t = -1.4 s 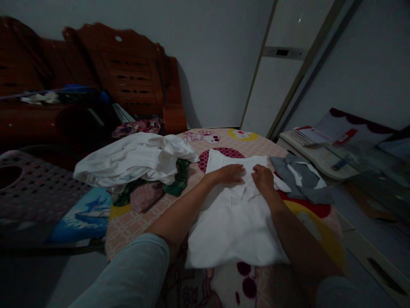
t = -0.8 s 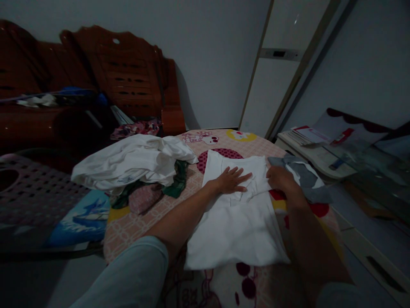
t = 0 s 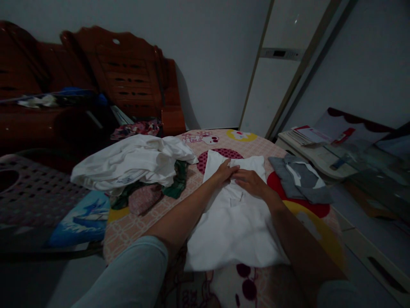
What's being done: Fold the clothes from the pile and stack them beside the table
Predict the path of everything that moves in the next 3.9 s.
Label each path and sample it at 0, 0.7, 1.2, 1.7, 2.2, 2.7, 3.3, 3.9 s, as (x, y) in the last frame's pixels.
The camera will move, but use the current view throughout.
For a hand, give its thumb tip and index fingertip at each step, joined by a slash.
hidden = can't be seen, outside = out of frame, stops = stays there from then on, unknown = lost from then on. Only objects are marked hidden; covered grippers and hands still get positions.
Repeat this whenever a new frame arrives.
left hand: (240, 166)/(234, 160) (224, 169)/(226, 166) (236, 169)/(225, 159) (226, 176)/(230, 164) (220, 170)/(224, 166) (228, 176)/(230, 175) (234, 195)/(231, 191) (235, 192)/(234, 190)
right hand: (237, 180)/(229, 177) (249, 172)/(253, 164) (252, 167)/(255, 161) (252, 168)/(255, 161) (252, 168)/(255, 161) (252, 168)/(254, 161) (251, 169)/(253, 162) (257, 166)/(255, 161)

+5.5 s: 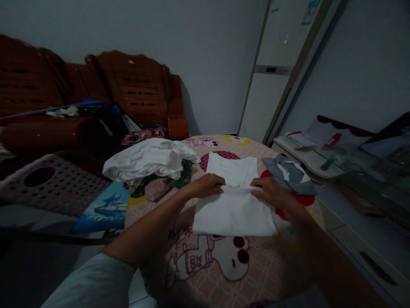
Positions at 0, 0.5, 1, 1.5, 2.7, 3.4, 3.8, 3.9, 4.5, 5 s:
white collared shirt: (234, 197) (236, 180) (234, 178) (233, 180) (234, 179) (230, 177) (233, 177) stops
left hand: (221, 192)/(222, 191) (223, 155)/(227, 153) (222, 148)/(226, 148) (229, 172)/(230, 165) (216, 167)/(214, 161) (213, 167)/(212, 162) (209, 174)/(206, 171) (209, 177)/(205, 177) (208, 185)/(202, 187) (211, 186)/(210, 176)
right hand: (254, 192)/(250, 191) (255, 157)/(250, 156) (249, 153)/(245, 152) (239, 172)/(240, 167) (257, 165)/(257, 164) (240, 178)/(241, 171) (263, 182)/(260, 183) (263, 187)/(264, 192) (261, 189)/(264, 192) (262, 192)/(264, 193)

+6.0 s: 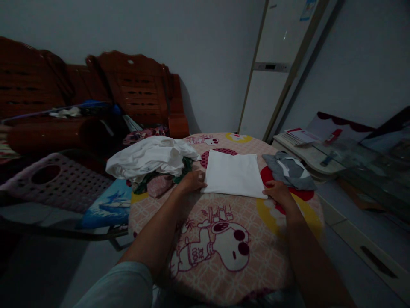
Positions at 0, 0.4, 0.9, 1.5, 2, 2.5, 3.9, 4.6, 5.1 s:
left hand: (204, 186)/(205, 177) (209, 159)/(209, 158) (215, 153)/(212, 150) (208, 146)/(208, 152) (213, 171)/(210, 169) (209, 170)/(207, 174) (229, 183)/(230, 171) unknown
right hand: (264, 191)/(264, 184) (257, 162)/(260, 159) unknown

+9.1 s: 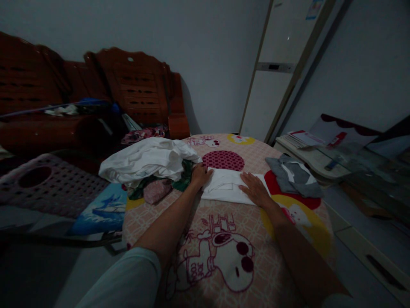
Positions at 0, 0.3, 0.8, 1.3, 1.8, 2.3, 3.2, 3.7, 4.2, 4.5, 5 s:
white collared shirt: (234, 187) (234, 187) (235, 187) (235, 187) (235, 186) (236, 186) (237, 186) (282, 167) (296, 172) (298, 174) (297, 177)
left hand: (211, 170)/(208, 174) (211, 171)/(208, 172) (211, 171)/(208, 172) (211, 170)/(209, 175) (210, 172)/(209, 176) (210, 172)/(209, 175) (211, 173)/(208, 174) (256, 145)/(258, 142) (297, 155)/(298, 143) (278, 172)/(281, 162) (206, 153)/(208, 145)
right hand: (240, 187)/(239, 176) (240, 186)/(240, 177) (264, 177)/(260, 177) (260, 180)/(261, 179) (261, 181)/(261, 173) (261, 181)/(258, 176) (261, 180)/(263, 178) unknown

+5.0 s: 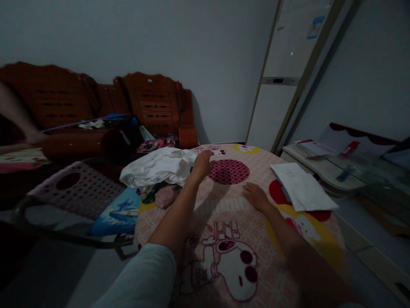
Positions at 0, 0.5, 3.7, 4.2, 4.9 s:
white T-shirt: (160, 165) (160, 164) (227, 177) (231, 175) (230, 180)
left hand: (213, 161)/(214, 154) (186, 163)/(190, 158) (209, 163)/(205, 164) unknown

